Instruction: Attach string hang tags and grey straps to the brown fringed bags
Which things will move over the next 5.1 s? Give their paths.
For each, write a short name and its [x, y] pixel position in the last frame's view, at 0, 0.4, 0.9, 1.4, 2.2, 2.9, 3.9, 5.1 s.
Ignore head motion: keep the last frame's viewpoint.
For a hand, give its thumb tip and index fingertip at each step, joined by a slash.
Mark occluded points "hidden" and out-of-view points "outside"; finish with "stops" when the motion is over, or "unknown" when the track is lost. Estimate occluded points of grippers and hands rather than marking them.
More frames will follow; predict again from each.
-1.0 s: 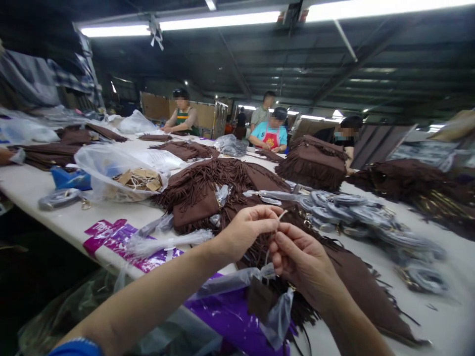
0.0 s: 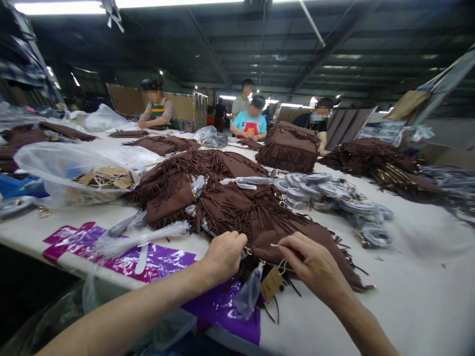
brown fringed bag: [304, 247] [310, 251] [308, 251] [309, 254] [307, 253] [312, 255] [315, 253] [312, 249]
kraft hang tag with string: [272, 283] [276, 287] [289, 284] [285, 276] [279, 265] [279, 267] [269, 267] [269, 269]
plastic-wrapped grey strap: [192, 274] [179, 277] hidden hidden [202, 208] [198, 224] [198, 226] [197, 227]
left hand: [236, 250]/[242, 253] [241, 259]/[247, 257] [235, 245]/[242, 247] [237, 239]/[245, 243] [248, 227]/[249, 228] [246, 239]/[247, 244] [251, 238]/[253, 244] [248, 232]/[245, 235]
right hand: [280, 247]/[278, 256] [262, 248]/[262, 258] [260, 240]/[261, 247] [255, 236]/[257, 243] [250, 234]/[254, 243] [250, 239]/[254, 245] [254, 229]/[259, 240] [262, 256]/[261, 254]

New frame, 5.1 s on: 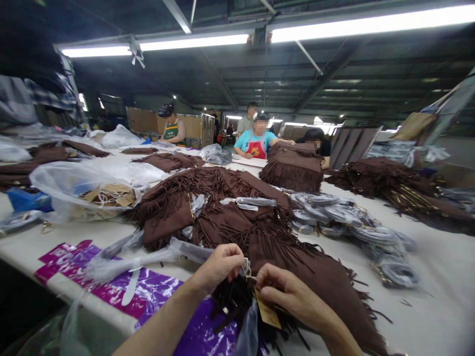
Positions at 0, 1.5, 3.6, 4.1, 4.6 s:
brown fringed bag: [319, 287] [317, 290] hidden [179, 162] [179, 162]
brown fringed bag: [230, 225] [230, 225] [230, 225] [234, 255] [233, 258]
kraft hang tag with string: [268, 311] [225, 279] hidden hidden hidden
plastic-wrapped grey strap: [193, 251] [173, 256] hidden hidden hidden
left hand: [245, 261]/[243, 264] [215, 269]/[226, 276] unknown
right hand: [261, 292]/[260, 290] [254, 285]/[248, 278] unknown

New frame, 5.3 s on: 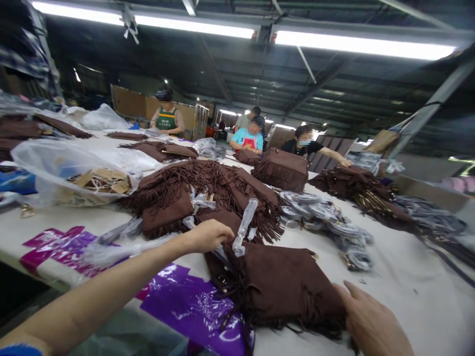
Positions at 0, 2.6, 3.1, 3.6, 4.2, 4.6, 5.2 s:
brown fringed bag: [286, 284] hidden hidden hidden hidden hidden [297, 281]
kraft hang tag with string: hidden hidden [104, 192] [122, 201] [178, 184] [216, 201] [264, 227]
plastic-wrapped grey strap: [244, 226] [196, 229] stops
left hand: [225, 242]/[235, 247] [123, 190]/[118, 189] [114, 186]/[110, 193] [118, 205]/[121, 209] [110, 171]/[113, 175] [96, 165]/[97, 166] [221, 245]/[219, 255]

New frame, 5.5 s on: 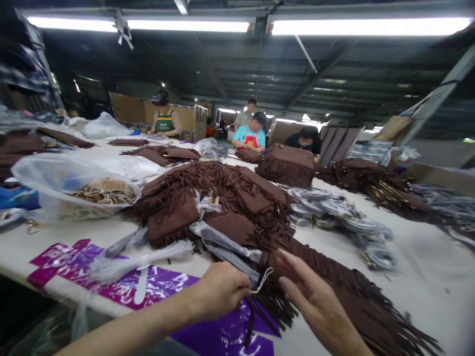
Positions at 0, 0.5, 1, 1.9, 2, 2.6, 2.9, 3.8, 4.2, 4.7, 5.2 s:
brown fringed bag: [341, 292] [345, 294] [347, 286] [346, 290] [346, 288] [328, 284] [321, 284] [315, 277] [316, 276] [307, 275] [310, 272]
kraft hang tag with string: [266, 277] [284, 292] [286, 293] [302, 293] [299, 294] [288, 299] [287, 300] [277, 279] [276, 284] [275, 280] [274, 279]
plastic-wrapped grey strap: [226, 249] [213, 238] [214, 239] [217, 246] [215, 247] [205, 251] [203, 251] [202, 253] [199, 253] [201, 249] [199, 242]
left hand: [249, 291]/[246, 309] [255, 254]/[257, 254] [257, 250]/[255, 258] [271, 254]/[273, 254] [263, 252]/[263, 256] [249, 253]/[254, 259] [254, 253]/[251, 257] [242, 247]/[249, 244] [241, 247]/[249, 243] [243, 248]/[251, 243] [245, 237]/[244, 242]
right hand: [280, 280]/[276, 252] [276, 253]/[267, 255] [277, 259]/[278, 268] [299, 243]/[296, 251] [297, 244]/[295, 253] [284, 251]/[286, 260] [280, 256]/[274, 257] [264, 242]/[262, 246] [261, 247]/[257, 251] [252, 245]/[249, 241] [254, 236]/[257, 243]

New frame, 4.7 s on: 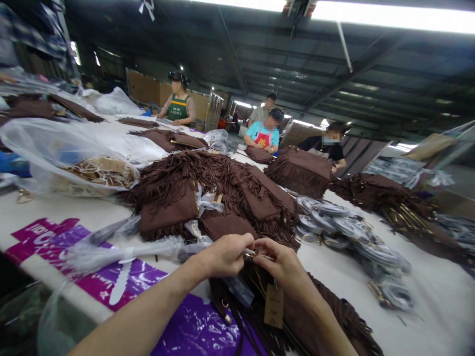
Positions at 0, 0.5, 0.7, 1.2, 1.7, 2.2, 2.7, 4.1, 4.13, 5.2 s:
brown fringed bag: [315, 309] [318, 306] [323, 307] [327, 311] [326, 304] [320, 302] [322, 306] [318, 301] [318, 301] [263, 269]
kraft hang tag with string: [274, 306] [273, 304] [274, 306] [274, 309] [264, 288] [261, 282] [264, 282] [259, 273] [260, 265] [214, 241]
plastic-wrapped grey strap: [194, 252] [191, 243] [193, 241] [194, 241] [194, 238] [196, 235] [195, 235] [216, 262] [216, 262] [218, 253]
left hand: [241, 258]/[251, 255] [246, 247]/[244, 252] [250, 257]/[255, 254] [253, 244]/[252, 251] [257, 240]/[253, 239] [254, 249]/[253, 255] [254, 251]/[252, 258] [242, 236]/[241, 236] [243, 238]/[243, 237] [187, 240]/[203, 227]
right hand: [253, 257]/[249, 252] [256, 248]/[258, 256] [255, 248]/[257, 255] [256, 254]/[257, 257] [257, 246]/[253, 254] [260, 243]/[256, 252] [258, 243]/[254, 251] [259, 271]/[244, 265] [260, 266]/[247, 263] [257, 257]/[253, 249]

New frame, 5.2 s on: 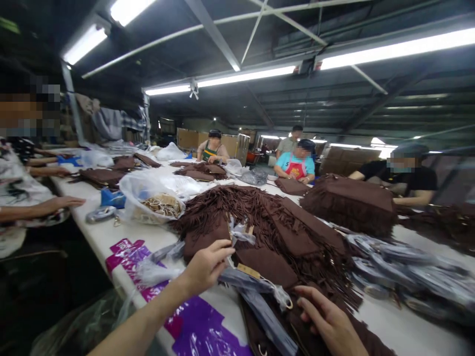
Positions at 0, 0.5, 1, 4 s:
brown fringed bag: [319, 331] [319, 331] [319, 331] outside
left hand: [223, 265]/[237, 253] [208, 284]/[215, 285] [182, 283]/[184, 273] [313, 305]/[309, 316]

